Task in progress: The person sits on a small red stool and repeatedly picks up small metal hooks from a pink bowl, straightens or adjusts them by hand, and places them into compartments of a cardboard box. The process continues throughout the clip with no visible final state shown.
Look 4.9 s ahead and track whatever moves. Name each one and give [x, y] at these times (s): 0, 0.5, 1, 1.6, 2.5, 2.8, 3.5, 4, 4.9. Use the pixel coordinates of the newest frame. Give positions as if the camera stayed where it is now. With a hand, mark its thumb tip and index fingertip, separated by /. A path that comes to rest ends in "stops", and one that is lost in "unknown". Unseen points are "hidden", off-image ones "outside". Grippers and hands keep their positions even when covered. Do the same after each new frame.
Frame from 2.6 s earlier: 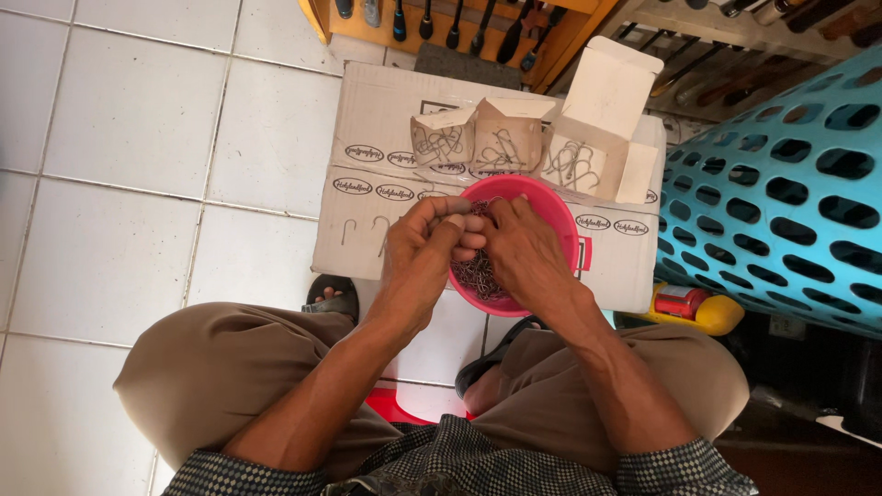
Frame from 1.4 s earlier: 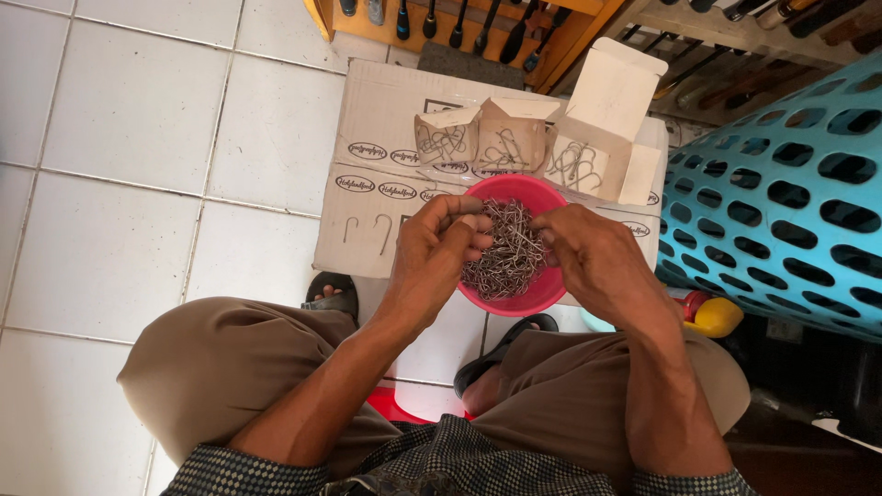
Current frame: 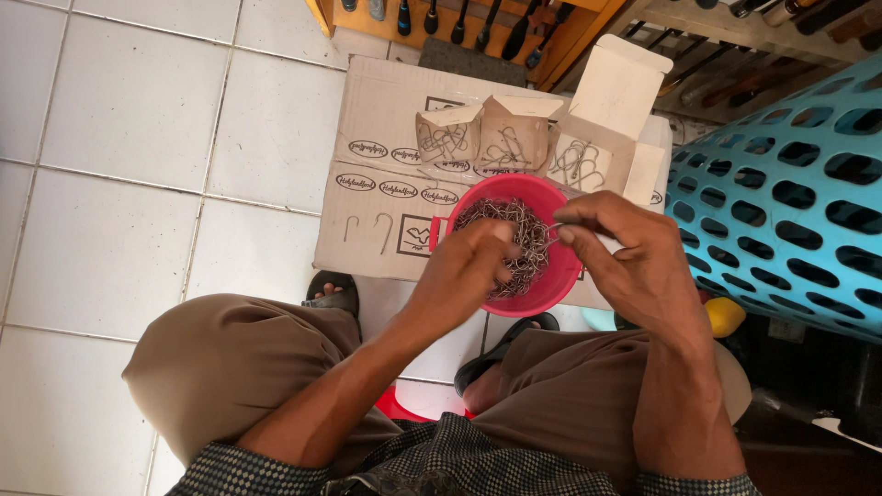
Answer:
small metal hook: hidden [489, 261] [476, 223] hidden hidden hidden hidden hidden hidden
small metal hook: [550, 234] [511, 263] [599, 174] hidden hidden hidden hidden hidden hidden
small metal hook: hidden hidden hidden hidden hidden hidden [506, 231] [497, 232] [550, 163]
left hand: [501, 233]/[519, 232] [495, 215]/[523, 235] [471, 205]/[490, 202] [461, 204]/[477, 199] [458, 207]/[473, 199] [459, 208]/[475, 200] [463, 211]/[482, 208] [486, 238]/[504, 226] [455, 222]/[476, 208]
right hand: [565, 229]/[552, 220] [517, 244]/[503, 237] [621, 173]/[615, 164] [493, 236]/[486, 235] [485, 238]/[488, 233] [484, 243]/[487, 234] [515, 230]/[497, 224] [512, 224]/[497, 217] [561, 164]/[555, 154]

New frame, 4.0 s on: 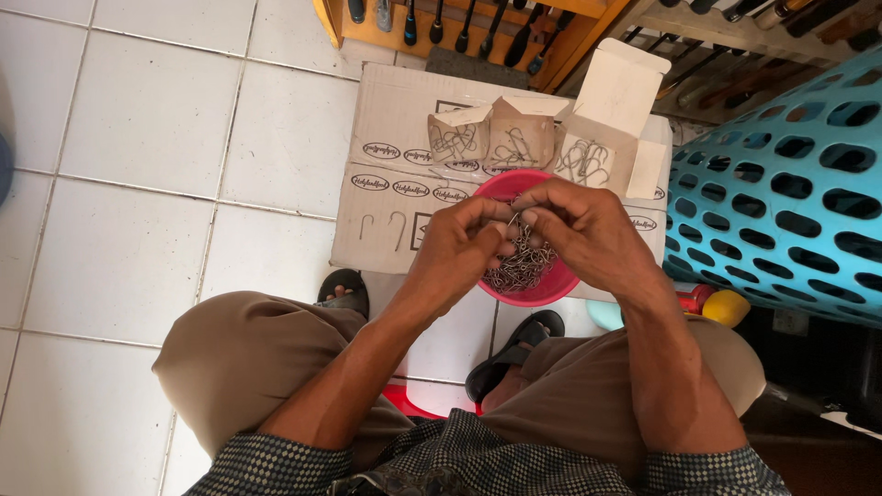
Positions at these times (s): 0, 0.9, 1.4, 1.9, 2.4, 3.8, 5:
small metal hook: hidden hidden [452, 196] [450, 191] [448, 189] hidden [475, 211]
small metal hook: [513, 222] [560, 157] [536, 147] hidden hidden hidden hidden
left hand: [501, 229]/[517, 217] [472, 213]/[491, 200] [451, 199]/[471, 182] [443, 191]/[465, 180] [443, 191]/[464, 175] [496, 227]/[508, 222] [462, 189]/[489, 187]
right hand: [527, 214]/[512, 208] [570, 158]/[565, 149] [550, 149]/[543, 143] [547, 140]/[537, 135] [476, 247]/[478, 245] [541, 199]/[534, 187] [509, 235]/[504, 237]

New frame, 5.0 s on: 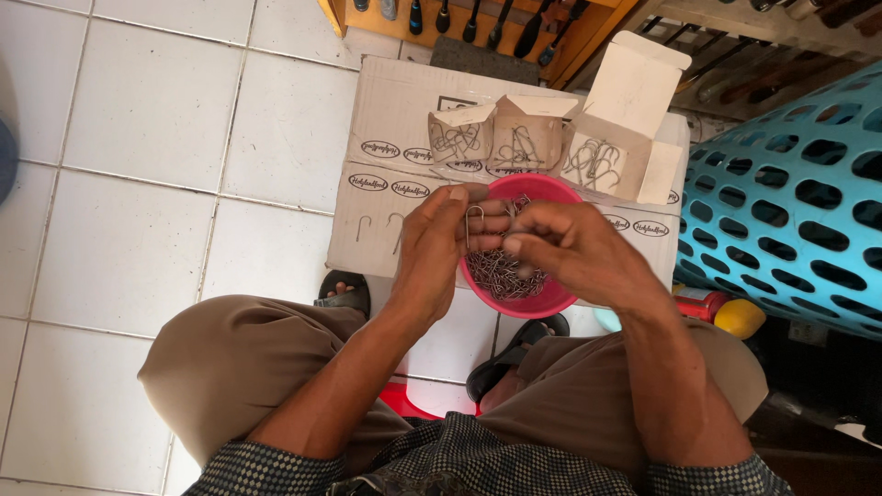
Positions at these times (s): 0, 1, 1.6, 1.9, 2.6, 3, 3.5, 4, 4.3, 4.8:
left hand: [459, 195]/[488, 193] [468, 201]/[493, 198] [458, 203]/[474, 184] [458, 201]/[474, 185] [462, 203]/[478, 188] [470, 208]/[487, 194] [482, 215]/[497, 206] [482, 212]/[497, 206] [486, 212]/[498, 206] [478, 207]/[493, 203]
right hand: [508, 246]/[502, 248] [577, 190]/[587, 200] [526, 217]/[512, 202] [501, 231]/[499, 231] [510, 231]/[516, 232] [532, 232]/[523, 230] [535, 238]/[533, 233] [581, 234]/[566, 240] [571, 235]/[565, 239] [550, 228]/[537, 222]

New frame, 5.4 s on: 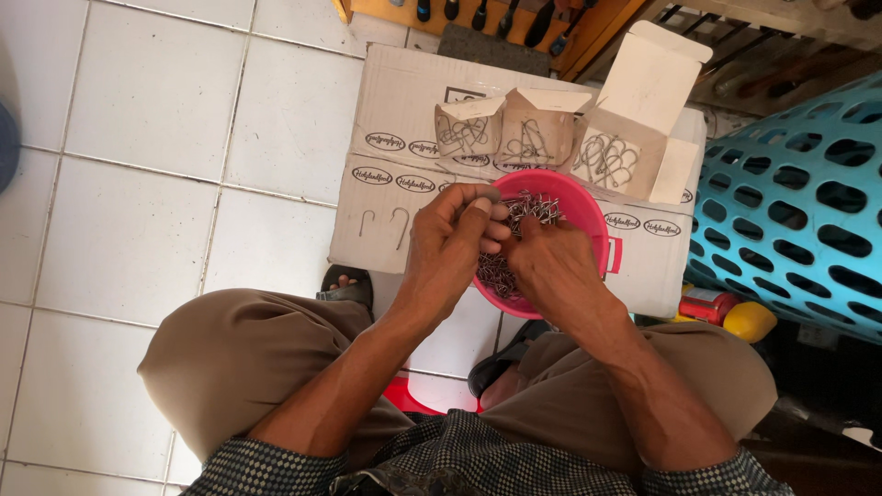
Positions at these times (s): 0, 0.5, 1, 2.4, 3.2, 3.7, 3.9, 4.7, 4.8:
small metal hook: hidden hidden hidden hidden hidden [508, 239] [504, 241] [490, 225] [492, 222]
small metal hook: hidden hidden hidden [560, 222] [561, 218] [567, 220] [540, 222] [659, 156] [661, 157]
left hand: [482, 203]/[499, 198] [485, 205]/[502, 199] [497, 219]/[512, 209] [526, 253]/[538, 242] [529, 239]/[540, 235] [505, 201]/[530, 212] [494, 192]/[532, 212] [485, 226]/[514, 202] [487, 220]/[513, 199]
right hand: [528, 253]/[519, 255] [567, 249]/[555, 249] [551, 240]/[550, 240] [581, 212]/[575, 200] [584, 208]/[576, 191] [583, 206]/[574, 195] [550, 229]/[536, 214] [685, 158]/[679, 143] [682, 153]/[682, 139]

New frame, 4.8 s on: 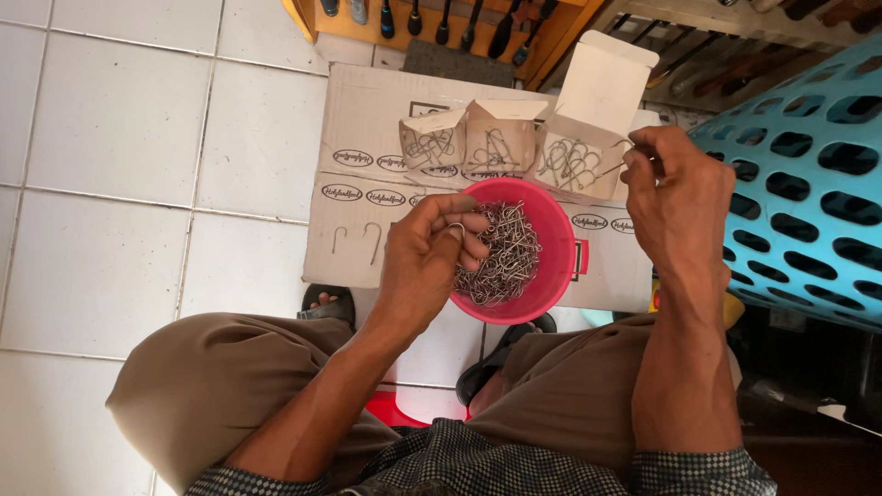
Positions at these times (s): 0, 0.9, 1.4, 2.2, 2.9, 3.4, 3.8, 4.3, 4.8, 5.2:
small metal hook: hidden hidden hidden hidden [495, 231] [484, 238] [490, 237] [603, 162] hidden hidden
left hand: [452, 230]/[476, 207] [440, 221]/[462, 208] [443, 224]/[463, 208] [442, 215]/[462, 203] [455, 216]/[473, 208] [459, 207]/[492, 216] [464, 211]/[493, 219] [464, 217]/[481, 211] [449, 210]/[469, 203] [440, 203]/[458, 197]
right hand: [633, 154]/[633, 141] [585, 171]/[577, 160] [490, 247]/[487, 252] [451, 262]/[453, 262] [505, 235]/[500, 216] [507, 227]/[491, 218] [511, 222]/[495, 216] [633, 157]/[618, 151] [560, 178]/[548, 168] [476, 258]/[476, 259]

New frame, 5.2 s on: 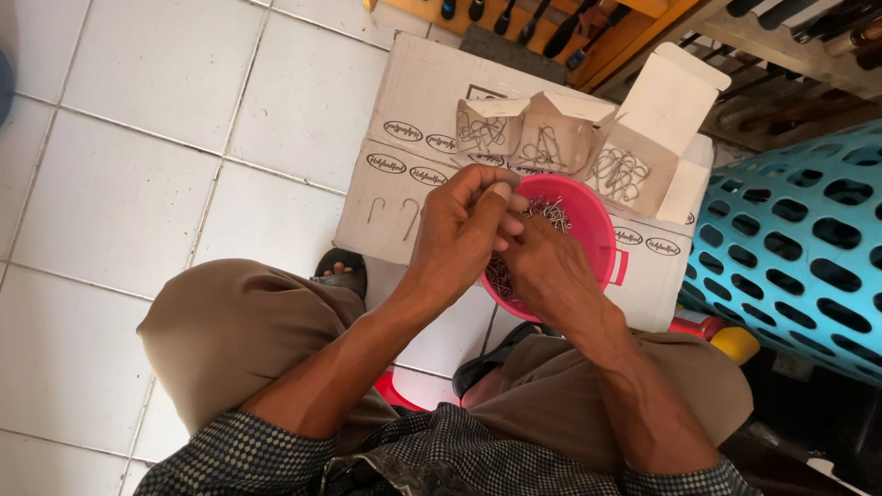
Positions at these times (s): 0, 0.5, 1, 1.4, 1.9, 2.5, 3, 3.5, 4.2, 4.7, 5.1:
small metal hook: hidden hidden hidden [544, 226] [542, 226] [563, 178] [535, 144] hidden hidden hidden hidden
left hand: [503, 189]/[519, 186] [490, 173]/[518, 184] [492, 167]/[519, 179] [527, 220]/[543, 210] [517, 217]/[536, 203] [489, 185]/[506, 174] [461, 158]/[477, 145] [461, 159]/[477, 146] [475, 165]/[490, 155] [482, 173]/[500, 161] [484, 175]/[500, 166]
right hand: [513, 252]/[513, 254] [496, 243]/[503, 249] [530, 238]/[522, 239] [561, 230]/[551, 201] [560, 231]/[551, 202] [578, 185]/[573, 180] [541, 135]/[537, 132] [530, 138]/[524, 131] [514, 248]/[501, 246] [495, 249]/[494, 250] [506, 242]/[495, 245]

